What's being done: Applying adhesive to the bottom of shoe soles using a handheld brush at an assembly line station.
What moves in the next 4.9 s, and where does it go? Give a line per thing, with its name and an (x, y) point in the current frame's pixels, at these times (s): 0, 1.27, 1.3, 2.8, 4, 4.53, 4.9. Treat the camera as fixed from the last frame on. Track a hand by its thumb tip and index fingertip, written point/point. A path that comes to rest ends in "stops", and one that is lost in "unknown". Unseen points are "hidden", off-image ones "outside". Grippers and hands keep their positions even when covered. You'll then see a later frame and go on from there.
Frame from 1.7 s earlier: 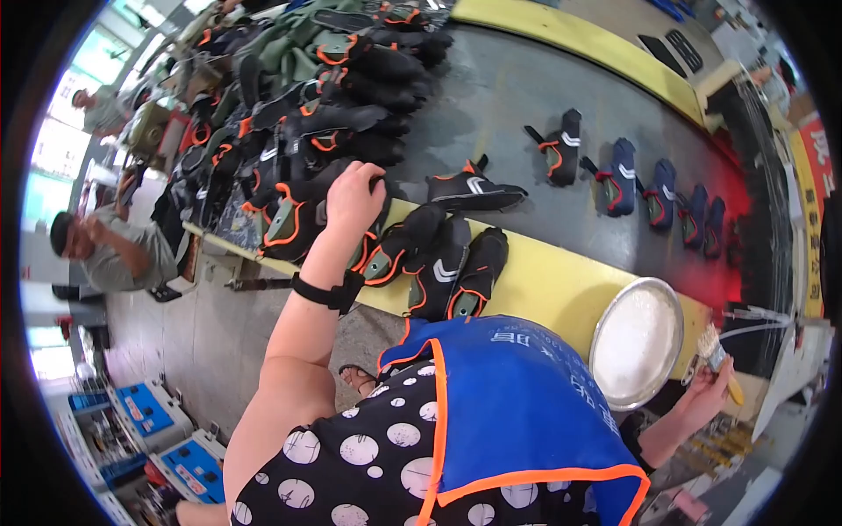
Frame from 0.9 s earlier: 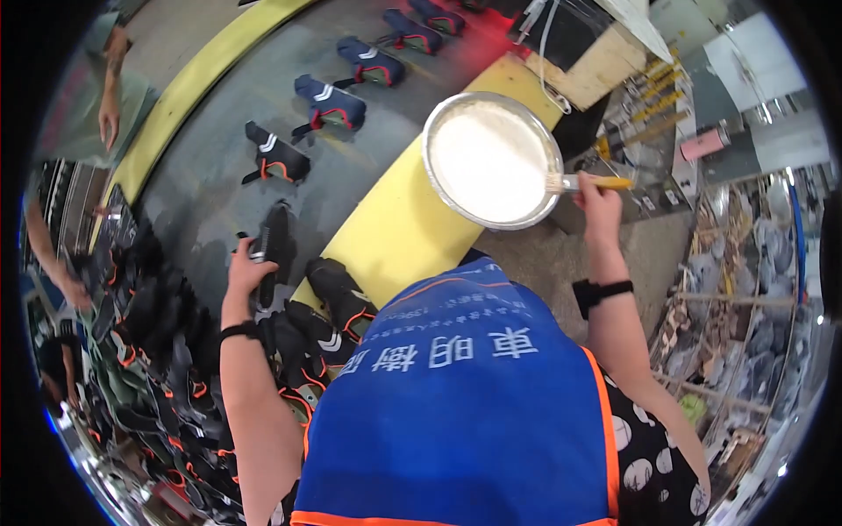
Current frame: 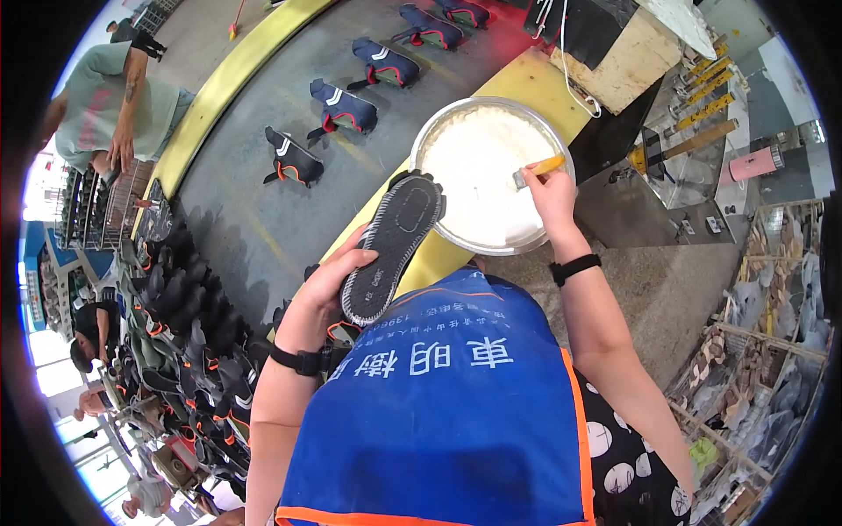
yellow-handled glue brush: (537, 171) (497, 163) (494, 163) (431, 180) (582, 114) (524, 83) (558, 112)
black shoe with orange trim and white stripes: (392, 246) (399, 246) (398, 246) (381, 263) (252, 240) (264, 226) (264, 226)
left hand: (370, 256)/(383, 229) (372, 261)/(394, 224) (371, 262)/(393, 222) (342, 257)/(376, 255) (264, 242)/(241, 245) (164, 263)/(157, 258) (159, 285)/(161, 278)
right hand: (522, 173)/(526, 172) (477, 170)/(482, 163) (474, 169)/(480, 162) (415, 193)/(413, 178) (582, 102)/(585, 106) (516, 75)/(524, 76) (548, 106)/(555, 107)

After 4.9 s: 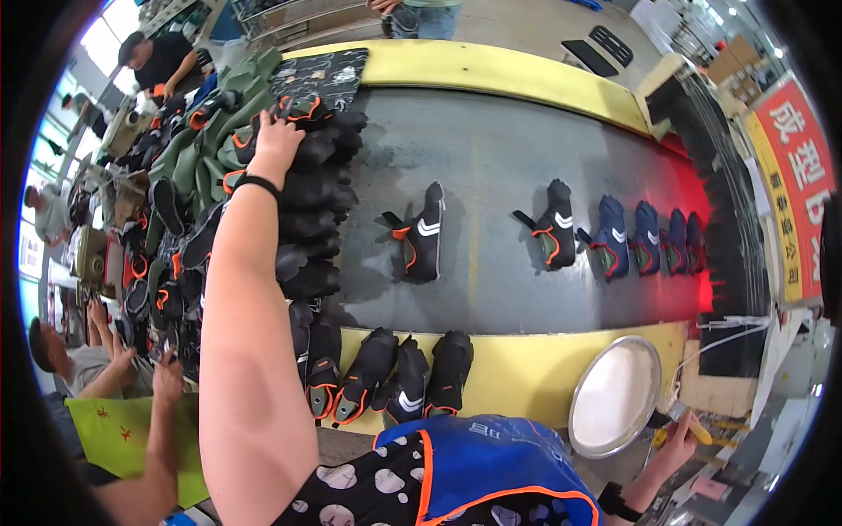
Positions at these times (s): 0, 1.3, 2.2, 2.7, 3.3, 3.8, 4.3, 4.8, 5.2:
yellow-handled glue brush: (687, 419) (610, 405) (641, 452) (646, 446) (646, 426) (624, 444) (665, 420) (664, 421) (656, 433)
black shoe with orange trim: (303, 145) (523, 365) (595, 434) (596, 439) (588, 430) (595, 417) (590, 424) (552, 350) (514, 229)
left hand: (290, 141)/(297, 137) (488, 389)/(500, 341) (585, 438)/(585, 408) (584, 436)/(580, 419) (568, 435)/(580, 395) (574, 428)/(585, 384) (567, 430)/(580, 391) (530, 357)/(535, 336) (520, 246)/(492, 213)
right hand: (689, 415)/(687, 412) (604, 405)/(609, 405) (634, 452)/(643, 449) (637, 447)/(644, 442) (645, 418)/(643, 425) (625, 438)/(622, 443) (660, 413)/(665, 412) (659, 414)/(661, 412) (653, 427)/(656, 425)

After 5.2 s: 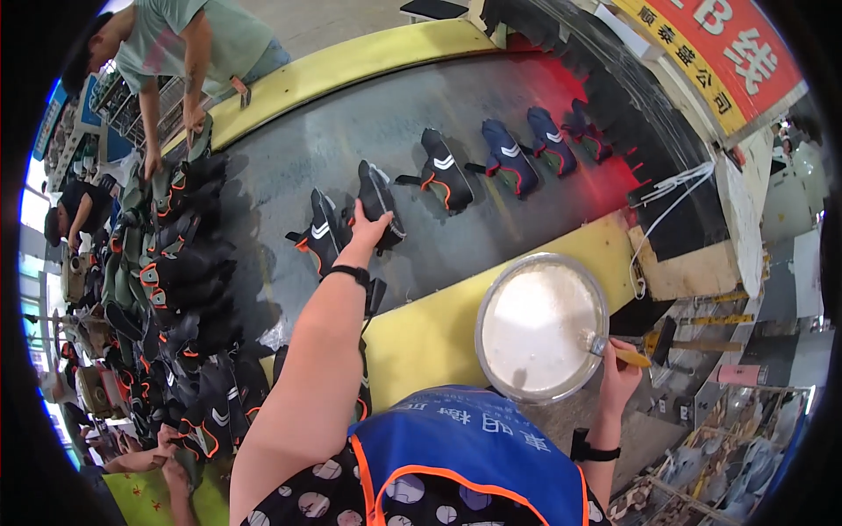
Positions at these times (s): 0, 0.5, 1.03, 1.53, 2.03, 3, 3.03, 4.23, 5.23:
yellow-handled glue brush: (616, 351) (598, 316) (622, 363) (616, 347) (597, 373) (555, 336) (552, 335) (559, 384) (581, 346)
black shoe with orange trim and white stripes: (324, 233) (333, 227) (332, 216) (359, 207) stops
black shoe with orange trim: (378, 204) (412, 184) stops
black shoe with orange trim: hidden hidden hidden hidden (218, 234) (421, 334) (421, 332) (502, 390) (493, 392)
left hand: (390, 216)/(356, 198) (361, 282)/(356, 252) (365, 254)/(357, 224) (214, 246)/(207, 238) (226, 256)/(214, 217) (423, 365)/(390, 314) (421, 361)/(389, 312) (480, 390)/(488, 353) (457, 400)/(477, 351)
right hand: (608, 346)/(612, 342) (592, 312)/(593, 307) (612, 356)/(615, 350) (603, 335)/(605, 332) (589, 366)/(597, 362) (545, 336)/(552, 336) (543, 336)/(550, 336) (548, 385)/(554, 377) (572, 341)/(575, 344)

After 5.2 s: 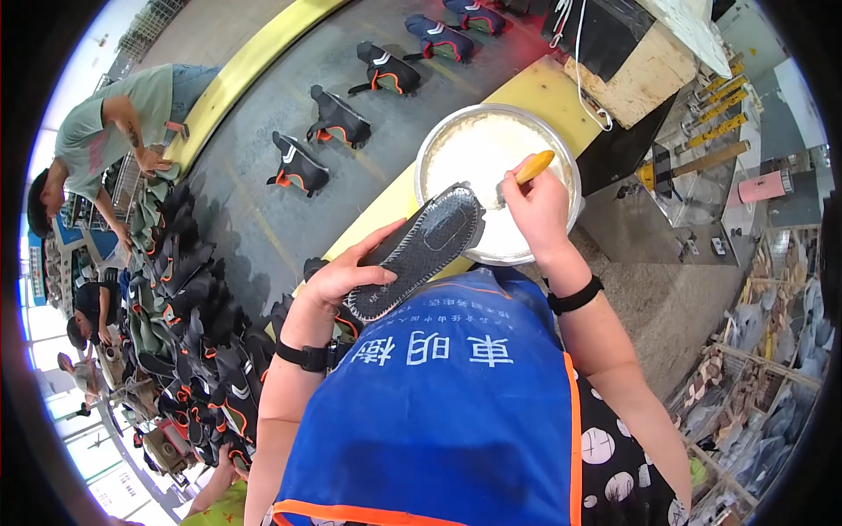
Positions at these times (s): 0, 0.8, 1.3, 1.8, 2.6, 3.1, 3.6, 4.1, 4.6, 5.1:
yellow-handled glue brush: (518, 178) (516, 173) (516, 190) (498, 179) (583, 178) (549, 165) (509, 174) (562, 203) (506, 189) (536, 173)
black shoe with orange trim: (414, 252) (421, 239) (412, 239) (404, 236) (278, 208) (283, 172) stops
black shoe with orange trim and white stripes: (326, 295) (326, 295) (326, 295) (326, 295) (326, 295) (326, 295) (360, 272) (345, 257) (356, 260) (400, 238)
left hand: (391, 279)/(407, 227) (402, 271)/(402, 208) (394, 271)/(399, 212) (389, 268)/(393, 210) (290, 205)/(276, 216) (312, 225)/(292, 215) (383, 296)/(379, 257) (361, 277)/(322, 244) (347, 268)/(353, 248) (379, 251)/(394, 218)
right hand: (503, 176)/(510, 178) (498, 171)/(510, 177) (495, 186)/(507, 194) (480, 178)/(491, 184) (576, 165)/(578, 174) (544, 154)/(548, 160) (504, 163)/(507, 171) (557, 193)/(558, 199) (496, 193)/(505, 189) (520, 174)/(526, 172)

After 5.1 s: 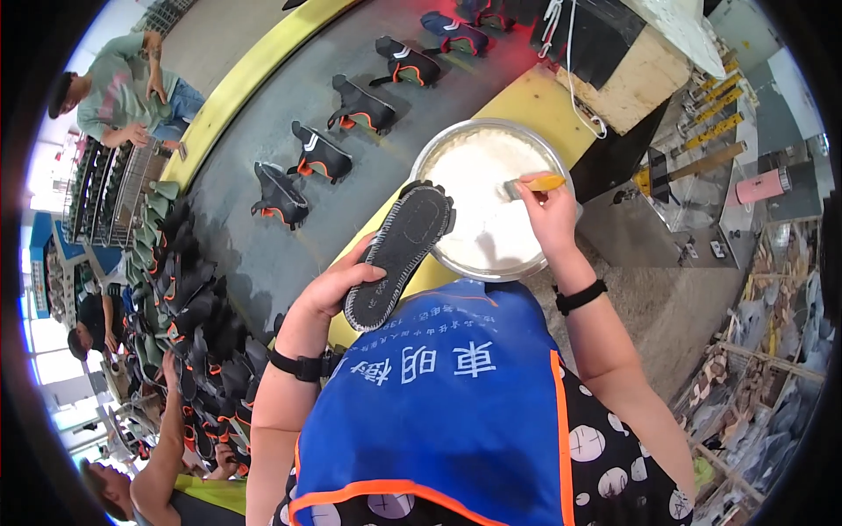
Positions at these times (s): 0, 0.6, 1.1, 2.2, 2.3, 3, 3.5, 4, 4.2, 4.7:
yellow-handled glue brush: (533, 185) (517, 188) (505, 184) (469, 187) (466, 190) (502, 188) (468, 205) (506, 187) (508, 181) (494, 157)
black shoe with orange trim and white stripes: (399, 256) (421, 256) (412, 255) (411, 267) (411, 267) (405, 272) (355, 258) (273, 238) (271, 220) (279, 201)
left hand: (379, 269)/(394, 235) (400, 269)/(418, 236) (388, 274)/(406, 232) (373, 263)/(400, 264) (372, 262)/(398, 265) (372, 278)/(408, 252) (333, 272)/(350, 249) (278, 233)/(259, 240) (288, 225)/(263, 222) (204, 272)/(200, 265)
right hand: (517, 187)/(522, 184) (502, 195)/(502, 188) (487, 185)/(497, 187) (450, 201)/(454, 191) (446, 208)/(448, 196) (481, 200)/(486, 193) (447, 206)/(459, 212) (499, 177)/(506, 185) (502, 173)/(507, 178) (488, 147)/(493, 152)

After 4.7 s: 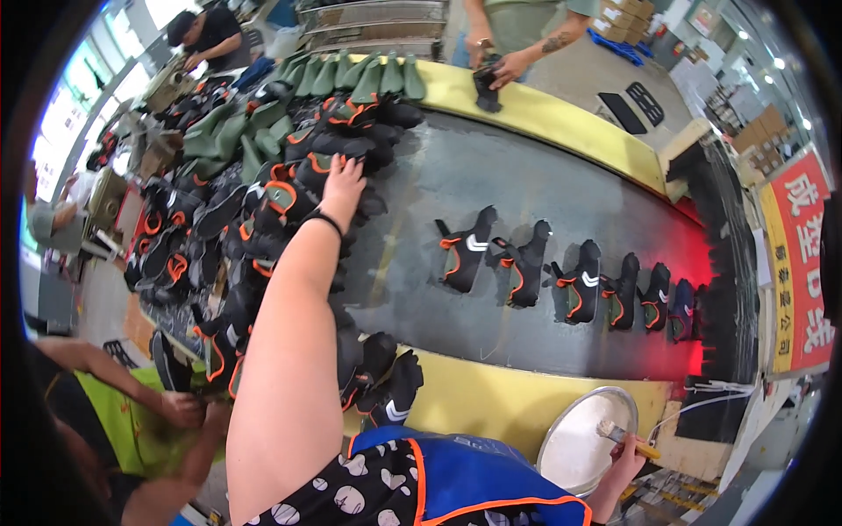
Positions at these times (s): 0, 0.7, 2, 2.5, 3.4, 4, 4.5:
yellow-handled glue brush: (628, 441) (615, 440) (584, 445) (603, 459) (607, 482) (613, 476) (593, 478)
black shoe with orange trim: hidden (411, 216) (483, 380) (546, 436) (543, 469) (553, 462) (559, 453)
left hand: (356, 190)/(359, 177) (419, 238)/(428, 205) (473, 404)/(472, 359) (532, 445)/(543, 407) (539, 473)/(547, 446) (535, 472)/(558, 439) (536, 467)/(564, 428)
right hand: (632, 433)/(630, 437) (617, 432)/(617, 436) (579, 444)/(584, 443) (600, 454)/(600, 454) (600, 479)/(607, 475) (612, 467)/(609, 473) (595, 472)/(589, 478)

